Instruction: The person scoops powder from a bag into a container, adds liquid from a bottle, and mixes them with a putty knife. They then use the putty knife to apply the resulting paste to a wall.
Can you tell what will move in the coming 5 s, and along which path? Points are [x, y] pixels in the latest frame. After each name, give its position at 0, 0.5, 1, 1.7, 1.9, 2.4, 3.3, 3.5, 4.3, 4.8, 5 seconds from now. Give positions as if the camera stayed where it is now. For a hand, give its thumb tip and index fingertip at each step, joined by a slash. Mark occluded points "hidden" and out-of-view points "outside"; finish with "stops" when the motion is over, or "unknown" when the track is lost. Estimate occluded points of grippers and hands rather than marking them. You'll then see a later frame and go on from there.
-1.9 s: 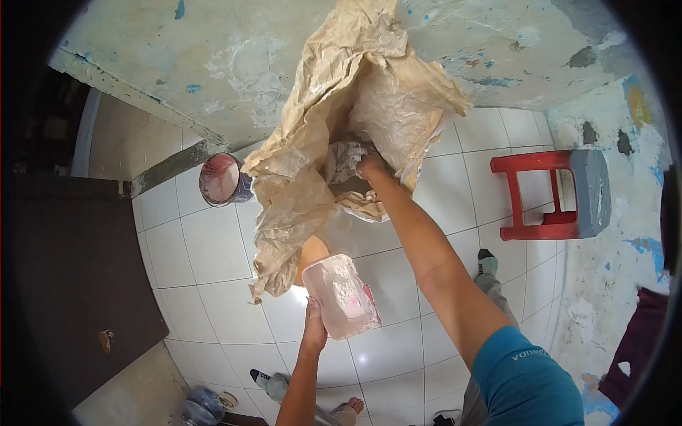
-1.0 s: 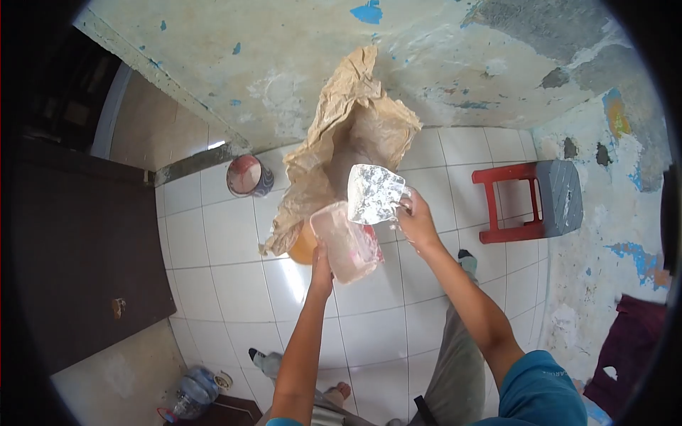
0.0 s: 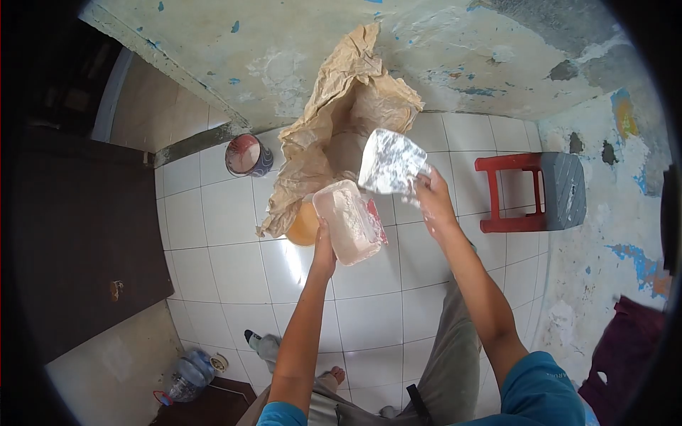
pink rectangular plastic container: [347, 223] [339, 253] [329, 263] [325, 262] [328, 261] [336, 252] [353, 234] [358, 244] [388, 255] [424, 233] [445, 235]
red putty knife: [372, 216] [360, 250] [348, 260] [346, 259] [349, 260] [361, 249] [398, 223] [405, 223] [450, 218] [479, 194] [503, 192]
white-crusted wide metal scraper: [393, 164] [356, 143] [361, 150] [361, 150] [361, 150] [361, 150] hidden hidden hidden hidden hidden
clear bottle with yellow neck ring: hidden [341, 204] [341, 204] [343, 201] [350, 205] [384, 210] [473, 280] [479, 316] [487, 321] [540, 293] [566, 285]
left hand: [319, 218]/[335, 213] [313, 248]/[327, 242] [305, 260]/[318, 257] [303, 260]/[314, 256] [305, 260]/[316, 256] [308, 250]/[320, 243] [305, 229]/[321, 220] [311, 238]/[328, 227] [341, 251]/[364, 237] [386, 239]/[379, 221] [417, 245]/[416, 225]
right hand: [410, 182]/[410, 165] [360, 154]/[368, 140] [358, 209]/[360, 194] [339, 206]/[344, 189] [346, 212]/[352, 194] [376, 221]/[389, 193] [451, 291]/[476, 239] [456, 322]/[483, 271] [471, 330]/[490, 267] [518, 310]/[537, 245] [538, 306]/[564, 232]

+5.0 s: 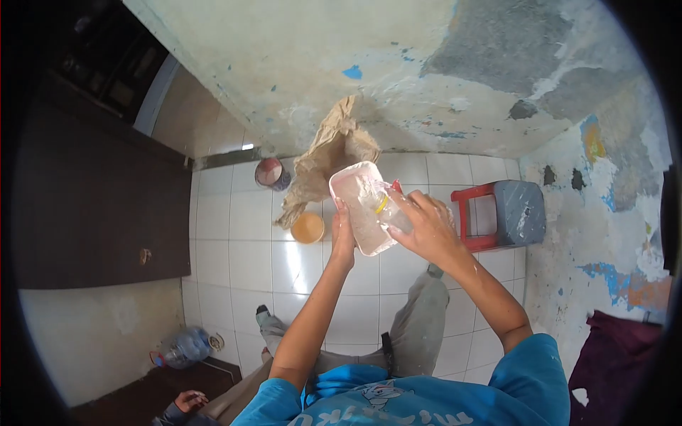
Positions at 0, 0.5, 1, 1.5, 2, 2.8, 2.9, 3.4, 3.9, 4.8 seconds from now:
pink rectangular plastic container: [362, 208] [387, 191] [416, 181] [404, 194] [409, 204] [422, 209] [423, 211] [426, 217] [429, 214] [434, 215]
red putty knife: [395, 189] [424, 175] [461, 162] [462, 178] [469, 181] [485, 186] [486, 188] [490, 194] stops
clear bottle with yellow neck ring: [394, 213] [440, 202] [488, 194] [469, 227] [472, 233] [485, 242] [486, 245] [491, 255] [499, 258] [523, 259]
left hand: [339, 202]/[354, 207] [365, 183]/[371, 182] [385, 166]/[395, 179] [374, 185]/[375, 197] [381, 199]/[382, 207] [393, 205]/[406, 217] [395, 209]/[407, 220] [397, 216]/[408, 224] [399, 214]/[400, 215] [408, 208]/[405, 210]
right hand: [393, 230]/[390, 191] [433, 221]/[433, 177] [475, 224]/[477, 164] [455, 256]/[466, 186] [461, 262]/[471, 197] [472, 270]/[485, 208] [472, 271]/[486, 210] [476, 280]/[489, 219] [484, 286]/[499, 216] [496, 281]/[524, 213]

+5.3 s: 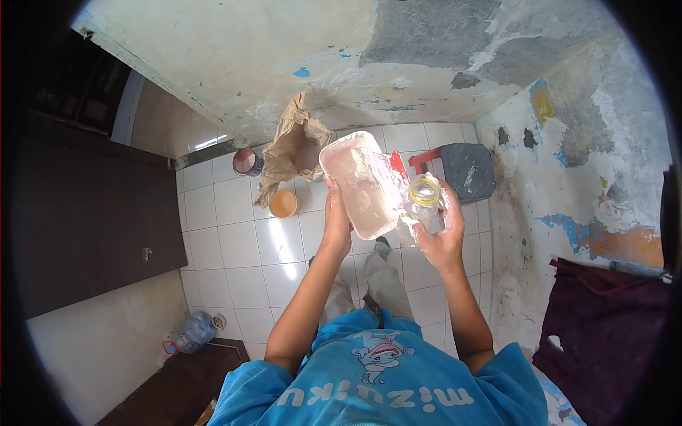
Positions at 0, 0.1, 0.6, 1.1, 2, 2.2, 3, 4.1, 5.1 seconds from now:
pink rectangular plastic container: [359, 185] [363, 185] [405, 176] [432, 171] [455, 171] [456, 170] [458, 172] [478, 179] [492, 174]
red putty knife: [395, 169] [399, 171] [432, 169] [452, 169] [469, 175] [470, 174] [483, 167] [502, 163] [512, 159]
clear bottle with yellow neck ring: [421, 208] [427, 207] [459, 214] [493, 194] [481, 180] [480, 179] [507, 172] stops
right hand: [411, 224]/[431, 178] [416, 226]/[437, 181] [444, 230]/[468, 197] [483, 200]/[501, 188] [474, 181]/[487, 176] [472, 182]/[487, 175] [484, 179]/[488, 171] [503, 175]/[503, 166] [513, 174]/[515, 163]

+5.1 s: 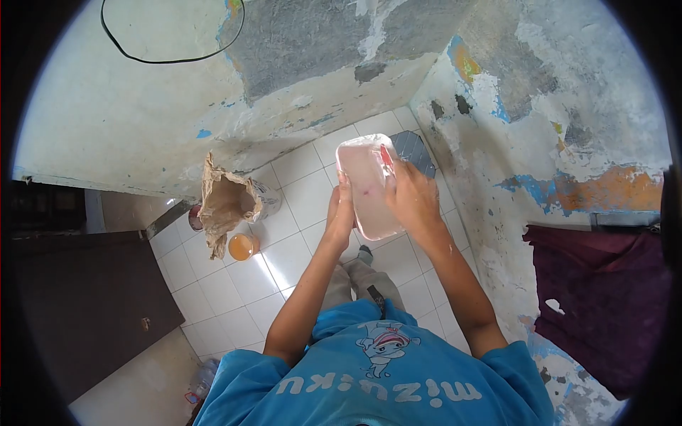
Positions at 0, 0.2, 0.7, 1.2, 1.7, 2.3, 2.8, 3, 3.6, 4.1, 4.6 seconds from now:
pink rectangular plastic container: [369, 187] [357, 186] [364, 178] [407, 170] [415, 158] [398, 151] [390, 148] [383, 154] [383, 153] [393, 146] [411, 156]
red putty knife: [386, 163] [375, 169] [360, 185] [406, 154] [413, 147] [403, 138] [379, 133] [390, 125] [387, 131] [395, 138] [426, 140]
left hand: [338, 172]/[357, 185] [326, 172]/[350, 184] [335, 174]/[354, 188] [382, 157]/[390, 168] [387, 145]/[394, 151] [366, 134]/[379, 143] [359, 135]/[369, 141] [356, 136]/[369, 149] [355, 133]/[366, 150] [362, 126]/[379, 139] [383, 128]/[392, 143]
right hand: [390, 181]/[393, 165] [379, 188]/[382, 172] [372, 200]/[371, 187] [413, 169]/[413, 154] [422, 162]/[422, 150] [414, 159]/[414, 146] [386, 151]/[388, 140] [397, 145]/[399, 133] [397, 147]/[397, 135] [403, 158]/[404, 146] [439, 154]/[436, 143]

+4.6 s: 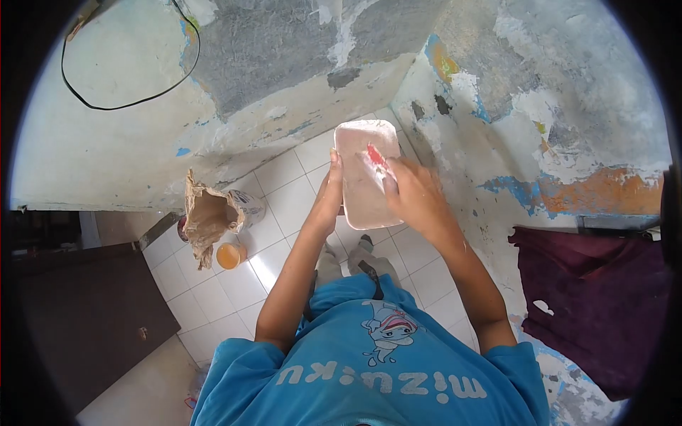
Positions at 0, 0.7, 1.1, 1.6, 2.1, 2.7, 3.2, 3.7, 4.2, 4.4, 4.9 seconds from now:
pink rectangular plastic container: [368, 176] [379, 190] [371, 182] [349, 174] [345, 175] [380, 163] [398, 159] [394, 141] [389, 140] [387, 144] [385, 147]
red putty knife: [376, 162] [377, 165] [366, 155] [364, 142] [343, 146] [394, 135] [414, 133] [396, 139] [388, 137] [376, 148] [414, 103]
left hand: [332, 153]/[351, 161] [352, 168]/[363, 182] [343, 164]/[355, 174] [321, 164]/[343, 173] [312, 161]/[331, 167] [349, 149]/[365, 155] [377, 149]/[374, 154] [364, 134]/[379, 135] [355, 136]/[367, 136] [354, 138]/[358, 137] [357, 136]/[365, 150]
right hand: [390, 177]/[388, 165] [384, 182]/[385, 170] [372, 173]/[374, 161] [374, 158]/[374, 151] [354, 168]/[352, 154] [405, 153]/[404, 144] [427, 149]/[422, 139] [411, 155]/[408, 146] [399, 159]/[400, 146] [386, 166]/[387, 161] [421, 118]/[423, 113]

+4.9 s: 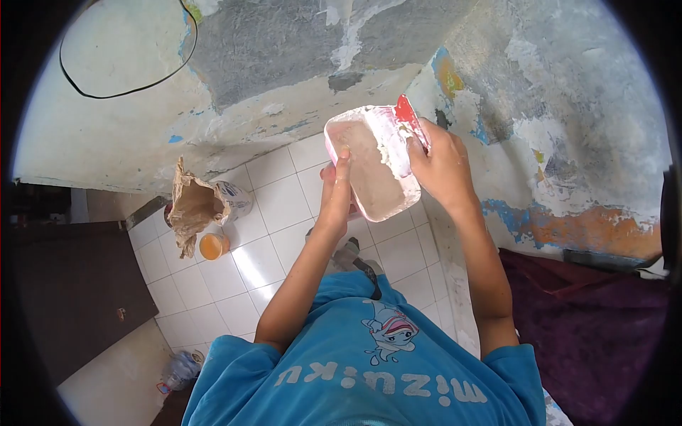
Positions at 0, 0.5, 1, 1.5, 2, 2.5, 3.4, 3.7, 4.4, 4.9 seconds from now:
pink rectangular plastic container: [372, 164] [368, 162] [366, 161] [365, 164] [360, 163] [361, 168] [353, 158] [351, 154] [343, 154] [354, 160]
red putty knife: [406, 124] [390, 137] [384, 140] [388, 135] [375, 148] [365, 130] [387, 120] [387, 118] [350, 128] [375, 99]
left hand: [343, 151]/[352, 164] [354, 153]/[355, 164] [340, 147]/[353, 168] [358, 156]/[351, 171] [329, 154]/[348, 165] [325, 154]/[343, 161] [322, 146]/[338, 164] [325, 148]/[337, 163] [320, 142]/[334, 156] [342, 152]/[328, 166]
right hand: [411, 141]/[414, 136] [401, 161]/[402, 148] [399, 162]/[396, 146] [396, 156]/[398, 141] [387, 172]/[384, 158] [382, 149]/[381, 138] [392, 144]/[392, 127] [387, 144]/[391, 128] [366, 151]/[366, 140] [386, 122]/[391, 110]

